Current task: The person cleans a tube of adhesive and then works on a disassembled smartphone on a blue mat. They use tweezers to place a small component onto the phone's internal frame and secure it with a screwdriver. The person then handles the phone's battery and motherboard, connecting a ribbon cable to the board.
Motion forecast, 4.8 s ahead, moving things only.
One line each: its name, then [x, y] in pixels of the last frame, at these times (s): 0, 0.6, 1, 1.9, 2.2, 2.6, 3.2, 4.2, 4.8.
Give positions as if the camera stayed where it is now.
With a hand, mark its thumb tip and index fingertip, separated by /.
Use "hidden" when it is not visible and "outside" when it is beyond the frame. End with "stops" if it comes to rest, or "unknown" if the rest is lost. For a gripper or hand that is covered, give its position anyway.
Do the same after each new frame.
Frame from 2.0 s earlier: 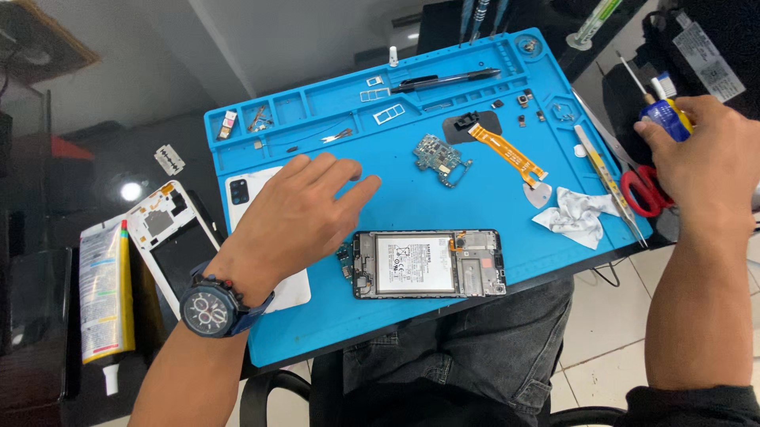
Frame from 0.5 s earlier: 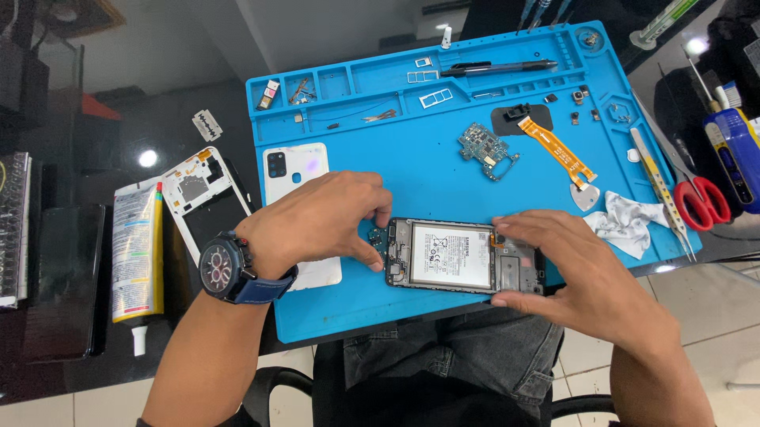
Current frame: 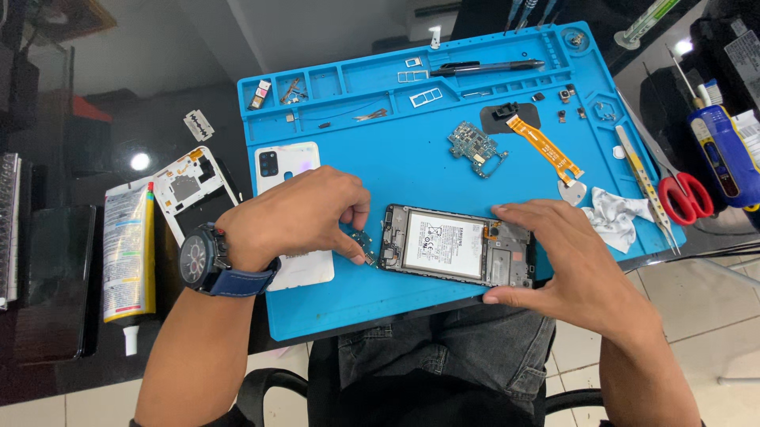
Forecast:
phone chassis with battery: [457, 247] [472, 242] stops
small charging port board: [362, 246] [374, 254] [401, 258] [401, 262] [401, 262] [395, 258] [386, 252] [404, 251] [404, 250]
left hand: [360, 264]/[353, 233] [370, 249]/[373, 239] [401, 246]/[405, 238] [405, 245]/[409, 241] [407, 244]/[409, 243] [411, 233]/[399, 239] [386, 285]/[382, 234] [409, 267]/[405, 244] [409, 269]/[401, 244]
right hand: [489, 304]/[497, 211] [512, 283]/[504, 199] [508, 282]/[502, 209] [498, 287]/[500, 211] stops

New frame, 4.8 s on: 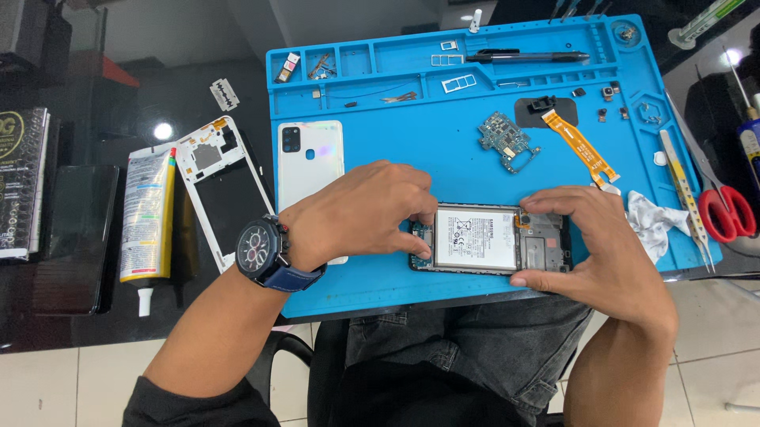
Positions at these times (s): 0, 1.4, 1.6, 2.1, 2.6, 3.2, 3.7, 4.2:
white phone midframe: [226, 186] [226, 186] [226, 186] [226, 186] [229, 190] [217, 202] [214, 201] [219, 194]
left hand: [425, 257]/[419, 232] [408, 254]/[415, 226] [466, 311]/[447, 264] outside [289, 251]/[235, 220] [243, 253]/[221, 229] [266, 256]/[247, 232] [257, 174]/[254, 179]
right hand: [517, 283]/[526, 209] [537, 246]/[535, 201] [537, 245]/[536, 201] [533, 248]/[533, 206] [529, 253]/[534, 204] [529, 255]/[535, 201] [538, 253]/[539, 205] [535, 247]/[538, 202]

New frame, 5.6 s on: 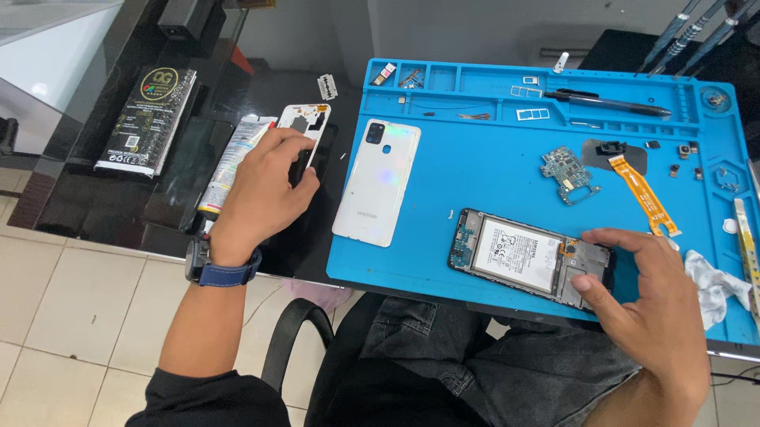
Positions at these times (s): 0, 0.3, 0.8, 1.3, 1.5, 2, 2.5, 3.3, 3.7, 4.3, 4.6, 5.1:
phone chassis with battery: [531, 259] [533, 259] [535, 260] [535, 260] [535, 260] [535, 260] [535, 260] [535, 260] [535, 260] [541, 259] [545, 262] [546, 263]
phone motherboard: [570, 174] [570, 174] [570, 174] [570, 174] [570, 174] [570, 174] [595, 186] [573, 396] [643, 368] [645, 321] [624, 295] [608, 280]
left hand: [311, 171]/[312, 146] [302, 169]/[307, 150] [310, 178]/[304, 169] [460, 283]/[443, 250] [484, 291]/[460, 240] [585, 219]/[548, 157] [585, 221]/[604, 154] [528, 379]/[616, 376] [542, 318]/[571, 236] [538, 318]/[564, 242] [540, 316]/[581, 234] [542, 322]/[581, 235]
right hand: [575, 273]/[591, 237] [577, 274]/[593, 236] [657, 266]/[628, 247] [604, 386]/[585, 380] [546, 368]/[539, 369] [532, 354]/[528, 359] [542, 357]/[536, 362] [594, 392]/[611, 357] [638, 377]/[653, 371] [648, 335]/[703, 317] [626, 301]/[670, 271] [608, 294]/[649, 261]

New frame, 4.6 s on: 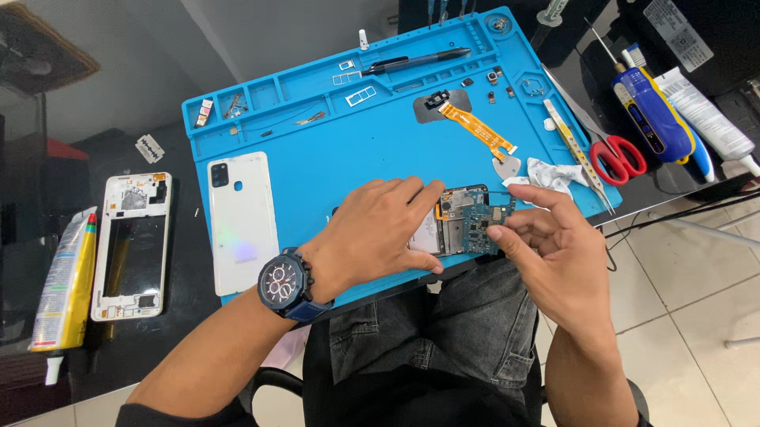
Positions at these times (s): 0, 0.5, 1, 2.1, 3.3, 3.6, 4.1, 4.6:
phone chassis with battery: [422, 227] [423, 228] [420, 227] [424, 229] [430, 210] [417, 185] [420, 208] [423, 208]
phone motherboard: [487, 227] [469, 220] [464, 221] [465, 223] [470, 200] [447, 156] [457, 193] [489, 189]
left hand: [440, 275]/[438, 189] [443, 279]/[439, 189] [440, 279]/[453, 191] [439, 278]/[458, 205] [456, 247]/[440, 149] [448, 220]/[415, 133] [438, 249]/[437, 164] [437, 246]/[435, 174]
right hand: [491, 231]/[511, 190] [475, 232]/[492, 190] [467, 229]/[486, 190] [468, 229]/[498, 179] [453, 227]/[488, 173] [456, 188]/[477, 143] [457, 213]/[460, 175] [488, 193]/[500, 170]

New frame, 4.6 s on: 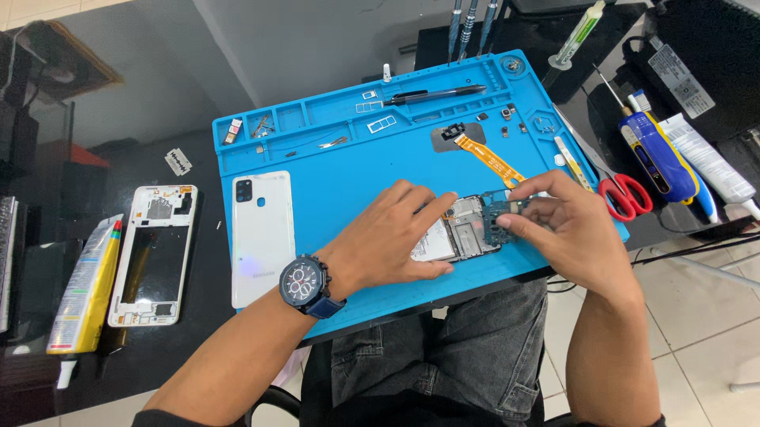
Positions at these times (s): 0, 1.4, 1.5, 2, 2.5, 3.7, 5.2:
phone motherboard: [503, 218] [574, 207] [569, 206] [547, 208] [367, 160] [373, 184] [367, 184]
small black camera bracket: [452, 132] [457, 126] [454, 120] [388, 195] [329, 186] [339, 187] [332, 183]
left hand: [451, 270]/[453, 201] [450, 130]/[454, 115] [447, 124]/[451, 110] [381, 202]/[402, 187] [326, 186]/[329, 176] [336, 189]/[334, 173] [333, 189]/[327, 167]
right hand: [503, 222]/[514, 201] [576, 195]/[606, 163] [575, 196]/[599, 167] [544, 208]/[563, 194] [363, 177]/[360, 147] [364, 211]/[347, 161] [351, 215]/[342, 163]

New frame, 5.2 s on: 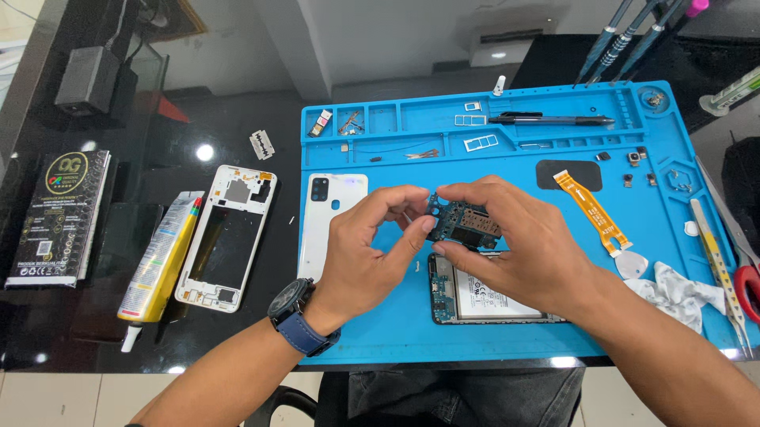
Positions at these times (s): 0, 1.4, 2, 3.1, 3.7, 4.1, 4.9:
phone motherboard: [465, 223] [470, 213] [456, 218] [430, 228] [434, 232] [427, 243] [436, 243]
small black camera bracket: [431, 218] [432, 219] [410, 202] [427, 215] [438, 219] stops
left hand: [427, 222]/[425, 196] [433, 232]/[430, 193] [413, 216]/[426, 182] [429, 224]/[428, 199] [427, 226]/[431, 207] [420, 221]/[424, 216] [426, 221]/[431, 202]
right hand: [438, 250]/[443, 194] [455, 223]/[460, 196] [457, 217]/[467, 188] [450, 231]/[445, 206] [456, 225]/[447, 210] [450, 235]/[442, 210] [455, 224]/[447, 213]

